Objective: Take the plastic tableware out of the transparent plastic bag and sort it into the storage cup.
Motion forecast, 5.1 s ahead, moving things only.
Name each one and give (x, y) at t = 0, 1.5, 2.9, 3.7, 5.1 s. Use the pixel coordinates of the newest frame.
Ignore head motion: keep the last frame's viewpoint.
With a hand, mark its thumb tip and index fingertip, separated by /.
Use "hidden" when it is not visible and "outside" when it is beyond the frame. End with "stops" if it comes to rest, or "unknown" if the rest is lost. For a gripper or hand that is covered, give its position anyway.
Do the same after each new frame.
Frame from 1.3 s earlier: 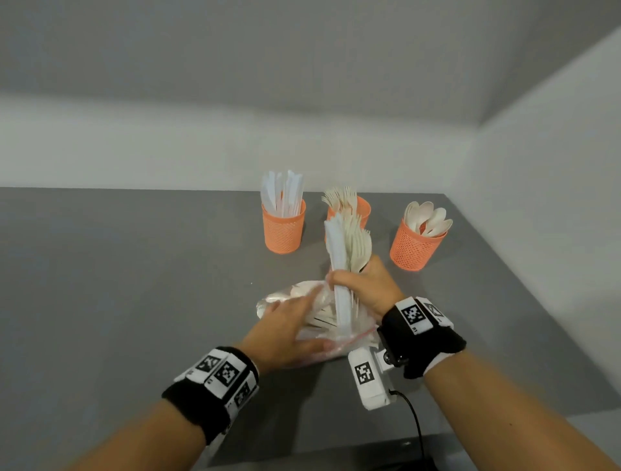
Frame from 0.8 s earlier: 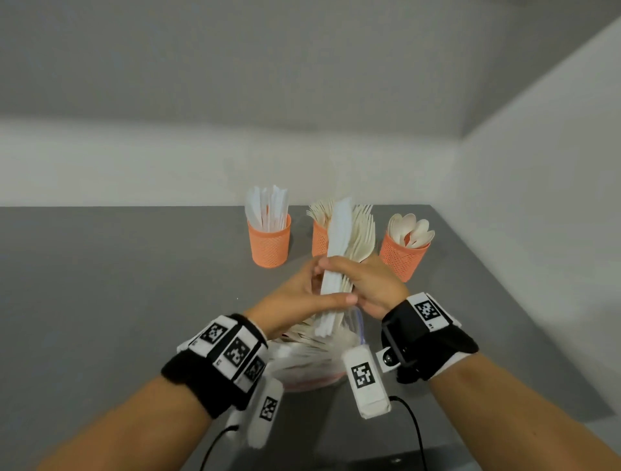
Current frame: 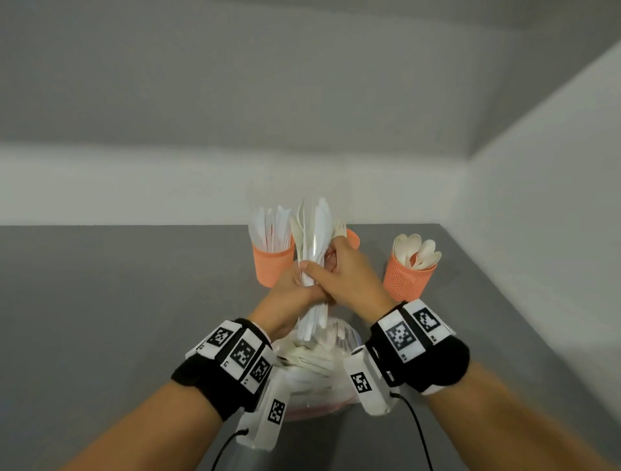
bunch of white plastic cutlery: (312, 267) (251, 241) (247, 237) (268, 240) (271, 235)
left hand: (335, 295)/(345, 269) (268, 252)/(271, 247) (271, 240)/(270, 241) (285, 238)/(289, 228) (280, 233)/(293, 232)
right hand: (300, 260)/(318, 255) (292, 214)/(290, 214) (264, 192)/(273, 196) (276, 225)/(271, 229) (278, 218)/(270, 222)

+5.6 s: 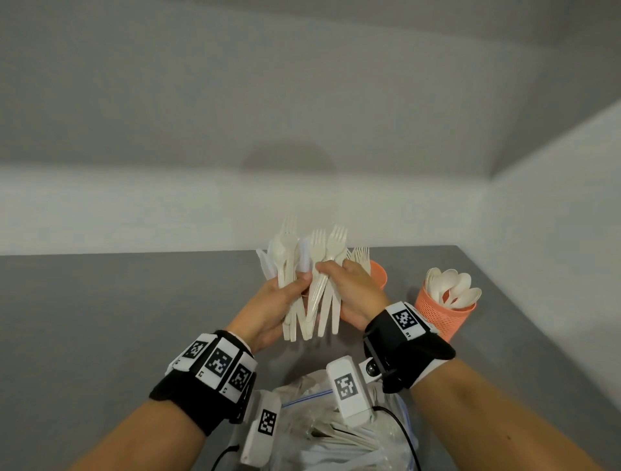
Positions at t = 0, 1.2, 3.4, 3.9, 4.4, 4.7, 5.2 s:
transparent plastic zip bag: (342, 429) (342, 429) (342, 429) (342, 429) (342, 429) (326, 426) (327, 426)
bunch of white plastic cutlery: (289, 280) (306, 285) hidden hidden hidden hidden hidden
bunch of cream plastic forks: (328, 277) (415, 220) hidden hidden hidden hidden hidden
left hand: (312, 274)/(326, 278) (323, 283)/(330, 282) unknown
right hand: (314, 265)/(310, 267) (402, 219)/(394, 221) unknown

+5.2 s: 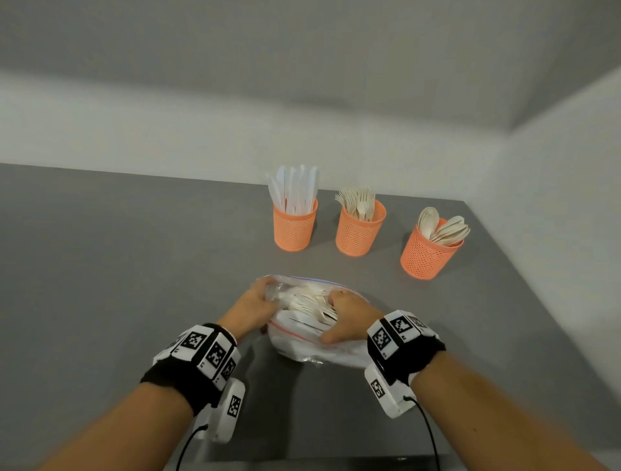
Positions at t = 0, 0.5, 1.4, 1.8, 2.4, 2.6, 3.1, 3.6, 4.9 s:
bunch of white plastic cutlery: hidden (306, 311) (316, 298) (329, 281) (357, 250) (334, 242) (286, 220) (277, 219) (258, 203)
left hand: (282, 303)/(279, 280) (274, 297)/(279, 281) (274, 294)/(284, 276) (323, 315)/(316, 270) (308, 244)/(301, 235) (342, 238)/(343, 246) (315, 238)/(320, 229) (297, 232)/(309, 226) (284, 212)/(297, 226)
right hand: (320, 337)/(330, 311) (319, 346)/(319, 316) (314, 326)/(317, 309) (320, 304)/(314, 272) (337, 236)/(339, 223) (316, 224)/(315, 217) (302, 207)/(321, 206) (293, 215)/(290, 221) (283, 188)/(296, 179)

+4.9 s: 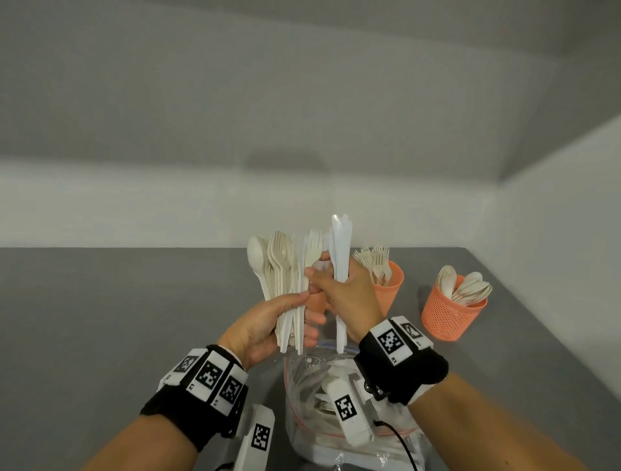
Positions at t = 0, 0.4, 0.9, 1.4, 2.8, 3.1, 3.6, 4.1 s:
bunch of white plastic cutlery: (283, 286) (285, 283) (276, 279) (280, 284) (265, 272) stops
bunch of white plastic knives: (341, 272) (324, 264) (329, 267) (320, 264) (310, 257) hidden hidden hidden
white plastic knife: hidden hidden hidden hidden hidden hidden (310, 246) (310, 263)
left hand: (311, 294)/(326, 309) (314, 295)/(322, 298) (301, 284)/(316, 296) (304, 296)/(313, 288) (286, 276)/(292, 273) (296, 286)/(301, 277) (296, 286)/(301, 282) (291, 274)/(298, 271)
right hand: (308, 268)/(320, 257) (296, 273)/(302, 251) (302, 268)/(304, 271) (300, 273)/(302, 273) (320, 229)/(321, 226) (278, 266)/(280, 256) (306, 235)/(315, 240) (319, 264)/(313, 268)

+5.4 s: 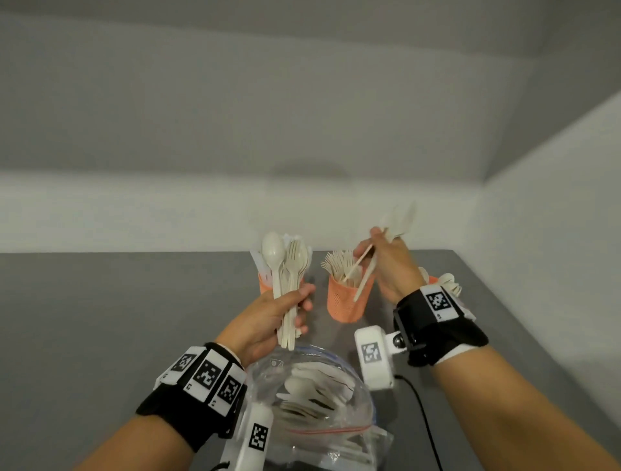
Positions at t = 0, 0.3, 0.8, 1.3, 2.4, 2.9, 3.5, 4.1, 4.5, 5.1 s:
bunch of white plastic cutlery: (287, 287) (293, 289) (297, 294) (306, 294) (307, 299) (308, 303) (309, 297) (364, 306) (411, 300) (468, 316)
left hand: (313, 283)/(319, 286) (308, 277)/(326, 287) (313, 288)/(326, 291) (324, 290)/(333, 292) (330, 298)/(328, 307) (328, 303)/(330, 308) (325, 289)/(338, 291) (381, 307)/(390, 302) (411, 306)/(407, 285) (468, 353)/(474, 336)
right hand: (373, 228)/(362, 241) (379, 234)/(377, 231) (331, 243)/(335, 249) (391, 219)/(393, 217) (383, 229)/(381, 231) (392, 234)/(387, 235) (361, 263)/(363, 249) (359, 287)/(346, 290) (422, 267)/(387, 275) (458, 291)/(454, 287)

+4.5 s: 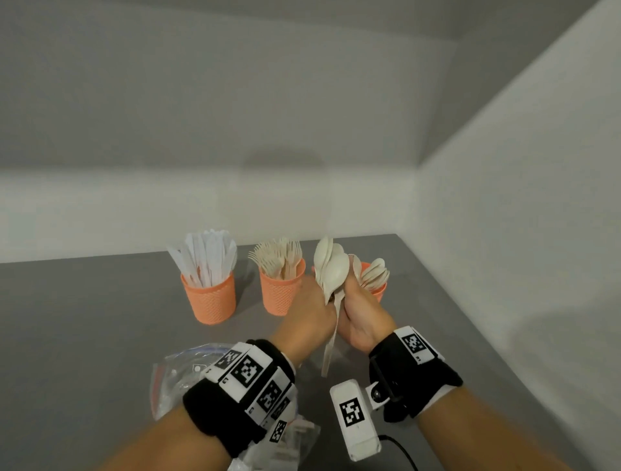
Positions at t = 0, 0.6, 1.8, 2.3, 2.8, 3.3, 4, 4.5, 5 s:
transparent plastic zip bag: (223, 398) (223, 398) (223, 398) (223, 398) (223, 398) (211, 430) (210, 433) (216, 438) (207, 436)
orange mesh cup of spoons: (372, 289) (372, 289) (380, 336) (380, 339) (387, 327) stops
bunch of white plastic cutlery: (331, 289) (388, 300) (411, 271) (375, 295) hidden hidden hidden hidden hidden
bunch of white plastic cutlery: hidden hidden hidden hidden hidden (224, 411) (224, 411) (230, 404) (234, 392)
left hand: (329, 295)/(328, 274) (386, 336)/(393, 319) (400, 330)/(380, 276) (400, 328)/(406, 284) (262, 335)/(250, 344) (180, 418)/(198, 381) (190, 413)/(172, 392) (203, 395)/(215, 410) (204, 359)/(222, 363)
right hand: (338, 254)/(308, 266) (380, 275)/(378, 272) (390, 265)/(407, 252) (380, 278)/(366, 266) (281, 314)/(271, 314) (236, 460)/(248, 397) (220, 455)/(235, 391) (236, 455)/(240, 399) (220, 438)/(224, 374)

